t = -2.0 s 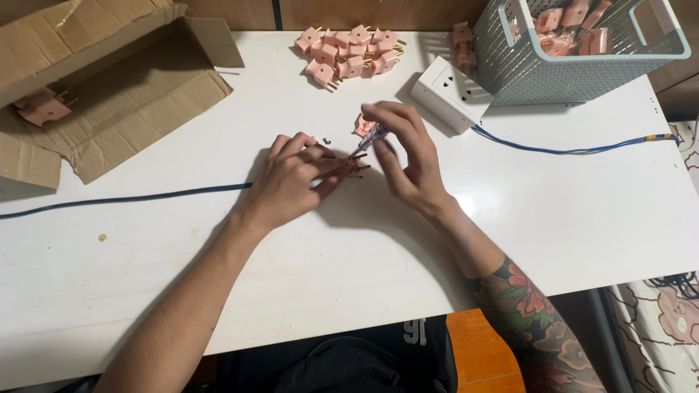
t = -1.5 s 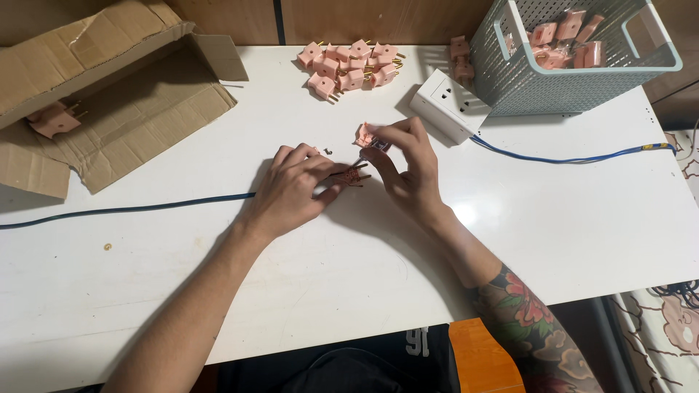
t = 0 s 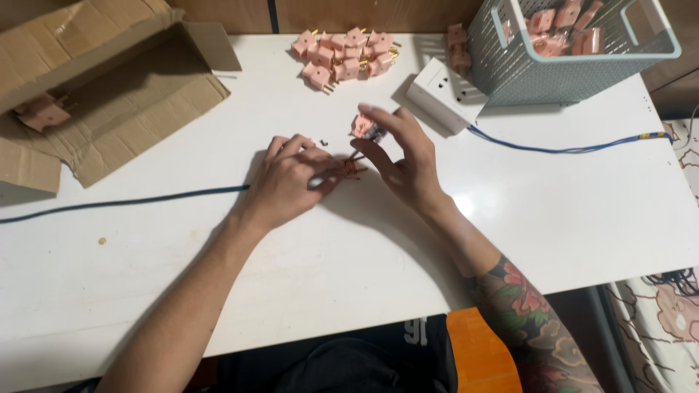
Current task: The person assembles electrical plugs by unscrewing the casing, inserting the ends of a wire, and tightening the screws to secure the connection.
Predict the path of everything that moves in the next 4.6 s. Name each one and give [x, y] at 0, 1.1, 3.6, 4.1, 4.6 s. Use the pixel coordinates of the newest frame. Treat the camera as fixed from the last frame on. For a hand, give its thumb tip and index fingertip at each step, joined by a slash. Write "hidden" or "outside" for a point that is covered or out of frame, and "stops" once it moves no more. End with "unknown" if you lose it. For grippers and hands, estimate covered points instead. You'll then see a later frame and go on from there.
clear-handled screwdriver: [368, 141] [370, 138] [378, 97] [392, 107] [392, 107]
dark blue cable: [131, 201] [129, 201] [176, 220] stops
right hand: [359, 140]/[366, 104] [376, 135]/[369, 102] [365, 154]/[363, 150] [355, 175]/[357, 163] [365, 172]/[365, 164]

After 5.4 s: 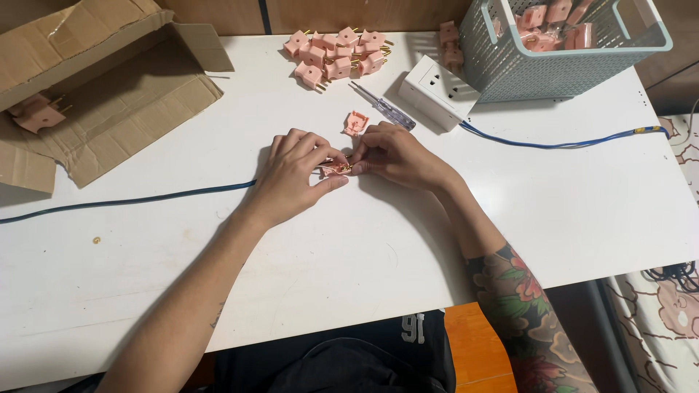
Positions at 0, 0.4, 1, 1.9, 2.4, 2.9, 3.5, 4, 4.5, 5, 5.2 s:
dark blue cable: [131, 201] [123, 201] [122, 201] [121, 201] [120, 200] [117, 204] stops
brass plug pin: [347, 170] [347, 168] [345, 158] [341, 152] [351, 149] [342, 150] stops
left hand: [345, 179]/[341, 163] [344, 177]/[341, 165] [340, 165]/[334, 163] [335, 158]/[333, 156] [342, 171]/[336, 168] [338, 158]/[333, 155] [336, 156]/[335, 155] [337, 157]/[335, 150] [331, 150]/[331, 154] stops
right hand: [348, 174]/[355, 165] [349, 174]/[357, 166] [350, 164]/[349, 156] [347, 155]/[340, 149] [353, 153]/[349, 146] [347, 153]/[340, 147] stops

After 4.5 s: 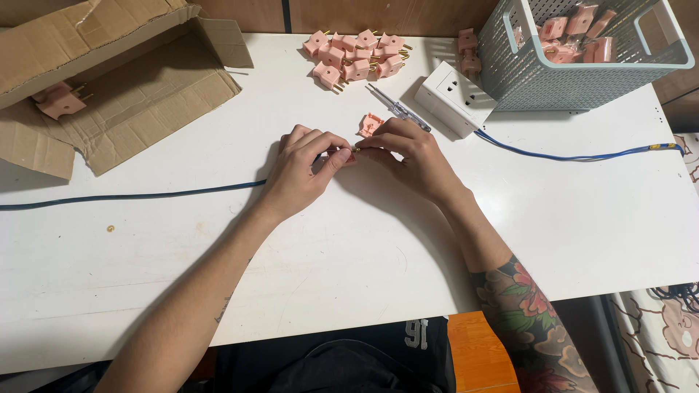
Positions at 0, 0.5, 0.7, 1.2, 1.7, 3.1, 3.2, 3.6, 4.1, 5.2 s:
brass plug pin: [357, 150] [355, 151] [355, 150] [353, 150] [352, 151] [351, 156] [348, 154] [349, 159] [350, 162] [360, 164]
left hand: [347, 152]/[347, 155] [348, 154]/[344, 154] [346, 155]/[344, 155] [346, 158]/[342, 154] [349, 161]/[347, 152] [347, 158]/[343, 157] [347, 159]/[343, 150] [347, 173]/[346, 155] stops
right hand: [364, 149]/[359, 144] [359, 153]/[355, 147] [360, 151]/[357, 145] [360, 155]/[356, 150] [363, 154]/[355, 148] [355, 160]/[353, 153] [355, 161]/[353, 155] [355, 164]/[354, 157] [362, 164]/[355, 160] [407, 126]/[415, 111]

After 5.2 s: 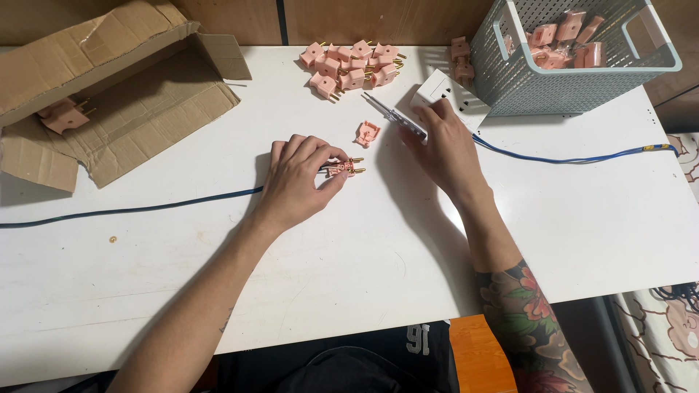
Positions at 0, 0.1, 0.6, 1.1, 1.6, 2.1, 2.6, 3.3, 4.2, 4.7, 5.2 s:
clear-handled screwdriver: [395, 117] [395, 117] [417, 105] [379, 137] [376, 140] [375, 142] [367, 146] [360, 150] [363, 149] stops
left hand: [344, 175]/[344, 163] [345, 173]/[343, 163] [343, 172]/[339, 168] [343, 175]/[337, 170] [345, 174]/[338, 170] [346, 174]/[338, 169] [345, 177]/[338, 172] [347, 178]/[339, 163] [340, 179]/[339, 156] [340, 180]/[338, 156] [339, 181]/[336, 150]
right hand: [403, 133]/[410, 117] [409, 136]/[417, 124] [429, 92]/[428, 78] [383, 134]/[374, 115] [381, 138]/[369, 118] [384, 139]/[368, 116] [378, 141]/[368, 115] [361, 152]/[356, 126] [369, 149]/[364, 123] [361, 152]/[363, 122] [371, 144]/[373, 116]

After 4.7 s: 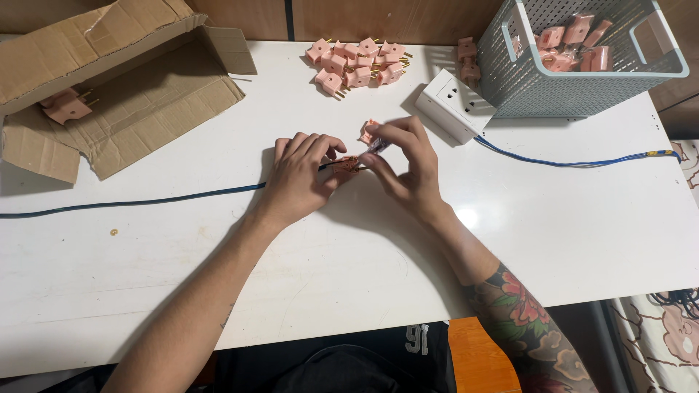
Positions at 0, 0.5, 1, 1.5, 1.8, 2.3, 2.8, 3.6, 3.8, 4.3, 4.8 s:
clear-handled screwdriver: [375, 147] [373, 143] [372, 145] [373, 145] [374, 142] [373, 143] [396, 126] [399, 127] [393, 132] [384, 136] [383, 137]
left hand: [343, 179]/[343, 154] [342, 179]/[341, 148] [340, 178]/[334, 144] [339, 179]/[334, 144] [340, 178]/[334, 144] [339, 177]/[334, 144] [327, 148]/[313, 123] [359, 170]/[355, 143] [358, 173]/[354, 144] [356, 176]/[357, 147] [354, 177]/[347, 167]
right hand: [367, 150]/[371, 120] [377, 142]/[381, 115] [377, 142]/[373, 114] [374, 146]/[373, 115] [375, 144]/[376, 114] [364, 145]/[370, 116] [401, 125]/[421, 98] [404, 121]/[425, 93] [398, 126]/[415, 96] [386, 134]/[400, 105] [381, 136]/[394, 105]

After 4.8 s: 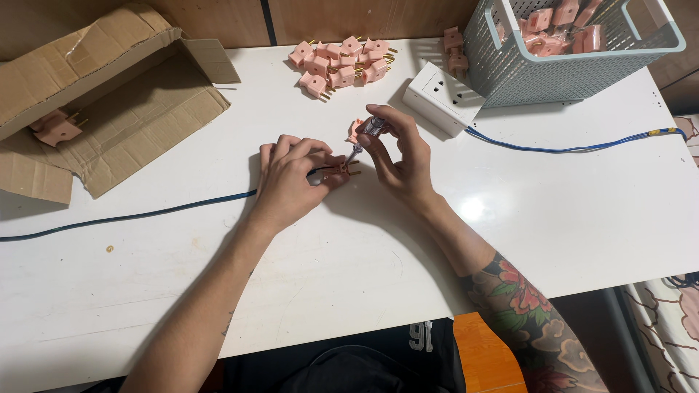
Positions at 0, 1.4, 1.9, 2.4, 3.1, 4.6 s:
clear-handled screwdriver: [365, 138] [353, 142] [351, 141] [354, 139] [352, 147] [369, 139]
right hand: [364, 136]/[372, 104] [354, 146]/[348, 114] [350, 136]/[338, 119] [349, 137]/[345, 110] [350, 135]/[339, 117] [376, 126]/[373, 98]

